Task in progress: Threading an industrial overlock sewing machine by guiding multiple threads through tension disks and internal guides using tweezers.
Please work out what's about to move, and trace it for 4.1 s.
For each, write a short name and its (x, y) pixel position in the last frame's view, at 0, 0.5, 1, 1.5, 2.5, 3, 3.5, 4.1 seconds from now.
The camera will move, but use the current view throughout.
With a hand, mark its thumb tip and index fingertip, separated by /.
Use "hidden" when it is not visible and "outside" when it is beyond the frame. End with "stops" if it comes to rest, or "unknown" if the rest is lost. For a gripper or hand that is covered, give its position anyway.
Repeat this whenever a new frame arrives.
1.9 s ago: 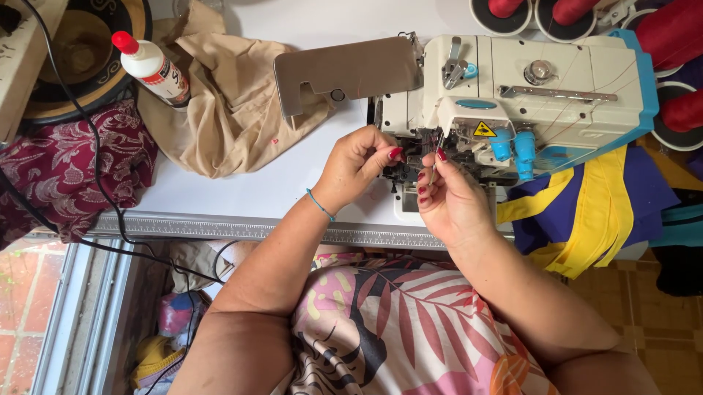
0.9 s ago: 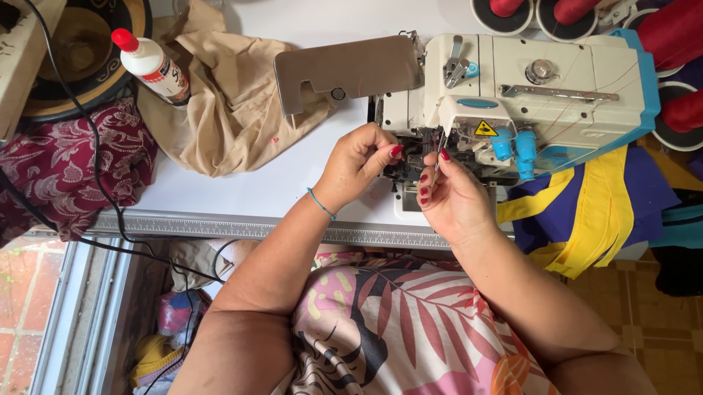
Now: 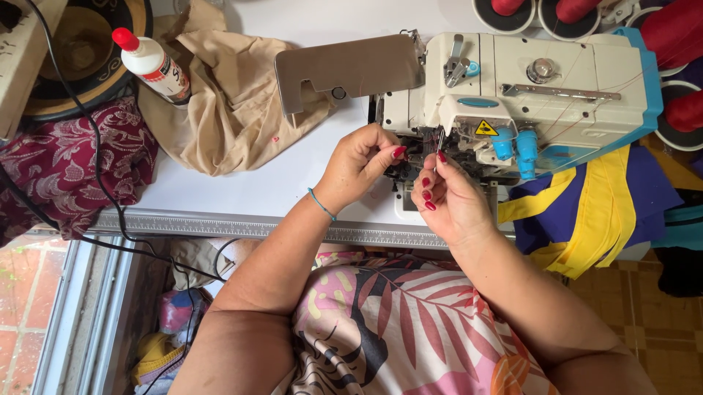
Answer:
metal tweezers: (437, 157) (441, 157) (439, 157) (437, 157) (443, 177) (512, 210) (532, 204) (530, 203)
thin red thread: (409, 151) (411, 151) (412, 149) (411, 145) (402, 137) (409, 147) (420, 121) (410, 122)
left hand: (398, 147)/(390, 157) (399, 146)/(392, 155) (401, 145)/(394, 154) (400, 142)/(391, 154) (390, 136)/(384, 150) (396, 150)/(385, 145) (412, 134)/(414, 130) (410, 129)/(400, 131)
right hand: (441, 160)/(427, 164) (444, 162)/(432, 168) (442, 159)/(430, 167) (441, 160)/(428, 166) (453, 179)/(433, 181) (512, 215)/(495, 213) (531, 200)/(519, 204) (530, 201)/(518, 203)

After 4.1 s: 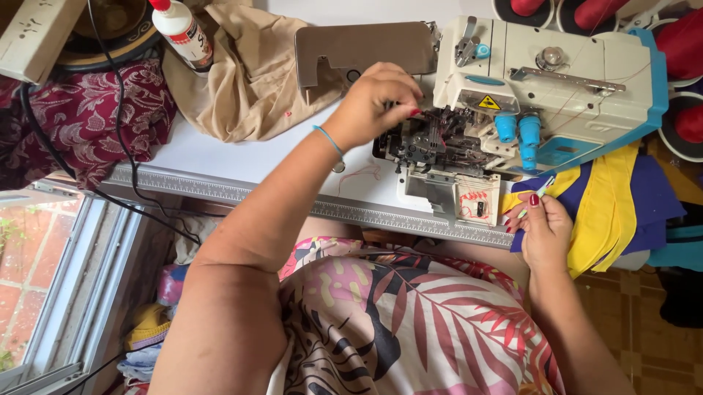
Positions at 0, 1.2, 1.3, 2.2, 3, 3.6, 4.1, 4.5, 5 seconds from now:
metal tweezers: (533, 201) (528, 202) (529, 203) (531, 205) (531, 203) (532, 203) (533, 204) (535, 203) (586, 187)
thin red thread: (422, 110) (401, 78) (406, 88) (426, 138) (396, 123) (404, 112) stops
left hand: (420, 109)/(411, 111) (352, 10)/(349, 4) unknown
right hand: (533, 198)/(521, 200) (530, 203)/(517, 200) (529, 203)/(516, 199) (529, 205)/(515, 204) (529, 206)/(516, 204) (528, 207)/(515, 205) (528, 209)/(515, 206) (530, 208)/(519, 202) (574, 182)/(569, 191)

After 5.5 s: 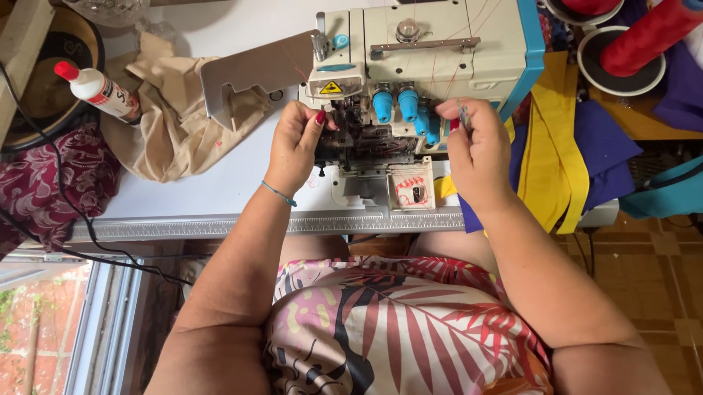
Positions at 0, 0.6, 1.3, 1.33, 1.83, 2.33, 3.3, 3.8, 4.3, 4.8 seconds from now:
metal tweezers: (464, 118) (466, 115) (465, 120) (465, 120) (463, 121) (479, 156) (479, 187) (473, 189) (470, 181) (419, 170)
thin red thread: (331, 118) (321, 117) (256, 117) (256, 118) (155, 125) (290, 66) hidden hidden hidden (337, 177)
left hand: (319, 112)/(321, 122) (310, 108)/(313, 119) (227, 114)/(227, 117) (230, 116)/(227, 118) (130, 124)/(136, 151) (88, 111)/(105, 114) (153, 19)/outside outside unknown
right hand: (458, 122)/(447, 116) (455, 126)/(449, 121) (456, 133)/(453, 126) (455, 133)/(453, 126) (453, 133)/(451, 127) (472, 155)/(465, 153) (470, 190)/(459, 180) (465, 189)/(456, 180) (452, 181)/(450, 170) (408, 173)/(412, 161)

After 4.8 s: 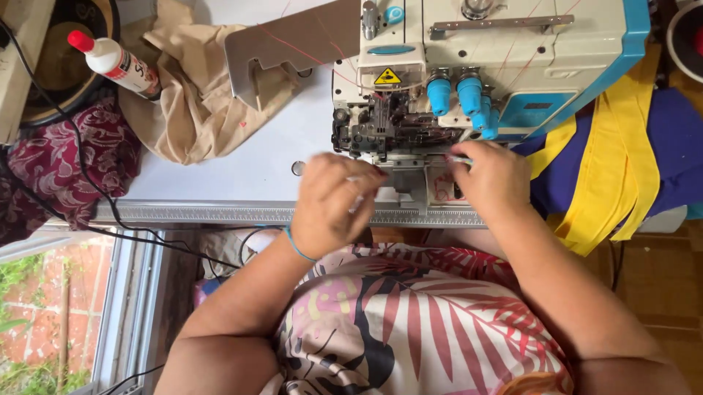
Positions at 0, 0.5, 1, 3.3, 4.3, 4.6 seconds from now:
metal tweezers: (461, 160) (434, 256) (425, 214) hidden hidden hidden
thin red thread: (380, 172) (409, 216) (396, 206) (293, 164) (291, 172) (290, 171)
left hand: (374, 192)/(381, 182) (396, 186)/(415, 178) (395, 212)/(378, 223) (281, 164)/(284, 167) stops
right hand: (449, 163)/(455, 150) (425, 253)/(420, 253) (417, 216)/(402, 194) (663, 131)/(637, 121) (574, 96)/(563, 85) (575, 99)/(569, 93)

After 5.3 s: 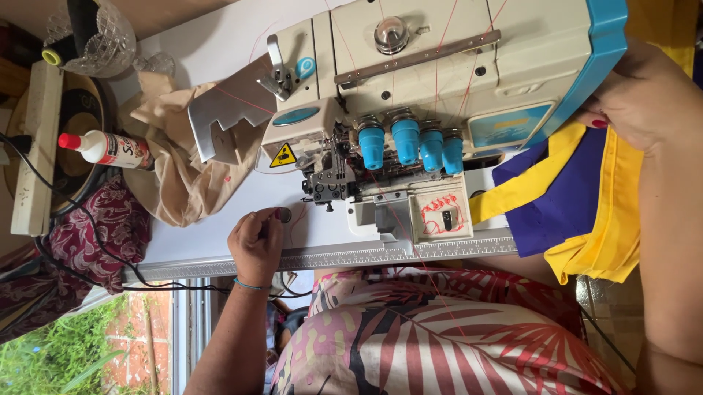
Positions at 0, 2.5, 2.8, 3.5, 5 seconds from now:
metal tweezers: hidden hidden hidden (554, 306) (426, 287)
thin red thread: (281, 218) (285, 217) (284, 216) (281, 222) (416, 280)
left hand: (271, 217)/(275, 212) (277, 216)/(278, 212) (277, 216)/(277, 213) (269, 221)/(275, 219) (408, 278)/(420, 273)

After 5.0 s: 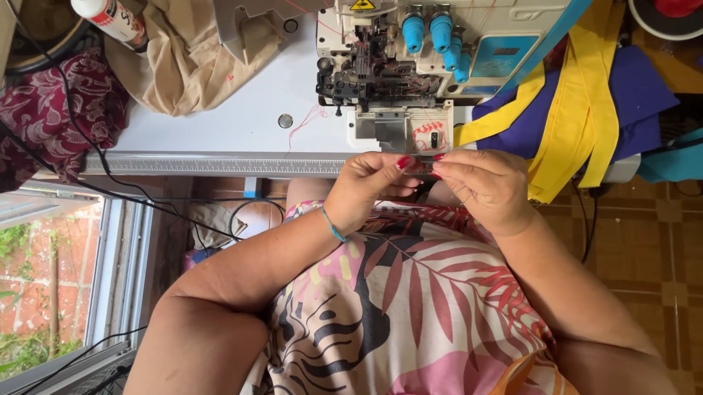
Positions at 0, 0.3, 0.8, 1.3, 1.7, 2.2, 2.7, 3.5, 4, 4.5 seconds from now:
metal tweezers: (428, 160) (424, 162) (435, 177) (454, 161) (439, 162) (435, 163) (438, 160) (430, 160) (434, 160) (462, 153)
left hand: (409, 162)/(416, 164) (415, 170)/(421, 168) (411, 163)/(416, 167) (412, 158)/(421, 165) (401, 150)/(422, 164) (400, 151)/(425, 165) (402, 151)/(425, 164) (416, 163)/(422, 163) (407, 158)/(423, 162) (393, 158)/(402, 150)
right hand: (439, 163)/(435, 167) (432, 166)/(428, 170) (434, 176)/(437, 144) (457, 172)/(452, 153) (446, 167)/(442, 161) (443, 163)/(438, 160) (445, 161)/(441, 157) (442, 161)/(436, 156) (443, 159)/(438, 156) (458, 141)/(455, 135)

